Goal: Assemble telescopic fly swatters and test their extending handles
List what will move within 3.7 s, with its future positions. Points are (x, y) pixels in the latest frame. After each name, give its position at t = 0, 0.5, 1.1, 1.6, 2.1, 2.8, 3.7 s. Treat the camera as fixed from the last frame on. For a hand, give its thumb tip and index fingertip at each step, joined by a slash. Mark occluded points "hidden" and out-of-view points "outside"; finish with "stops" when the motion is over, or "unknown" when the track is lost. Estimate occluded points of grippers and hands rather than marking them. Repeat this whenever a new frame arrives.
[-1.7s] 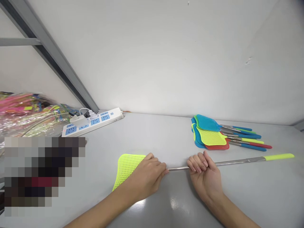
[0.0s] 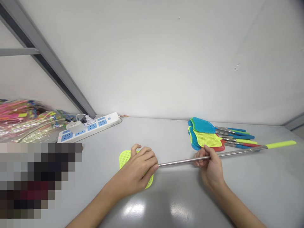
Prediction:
left hand: (156, 166)/(153, 174) (158, 172)/(155, 181) (157, 171)/(151, 180) (156, 173)/(152, 182) (157, 173)/(153, 184) (159, 174)/(156, 184) (158, 175)/(157, 186)
right hand: (205, 146)/(204, 160) (200, 145)/(204, 162) (195, 149)/(203, 167) (193, 150)/(201, 168) (192, 150)/(199, 169) (190, 152)/(196, 171) (187, 154)/(192, 172)

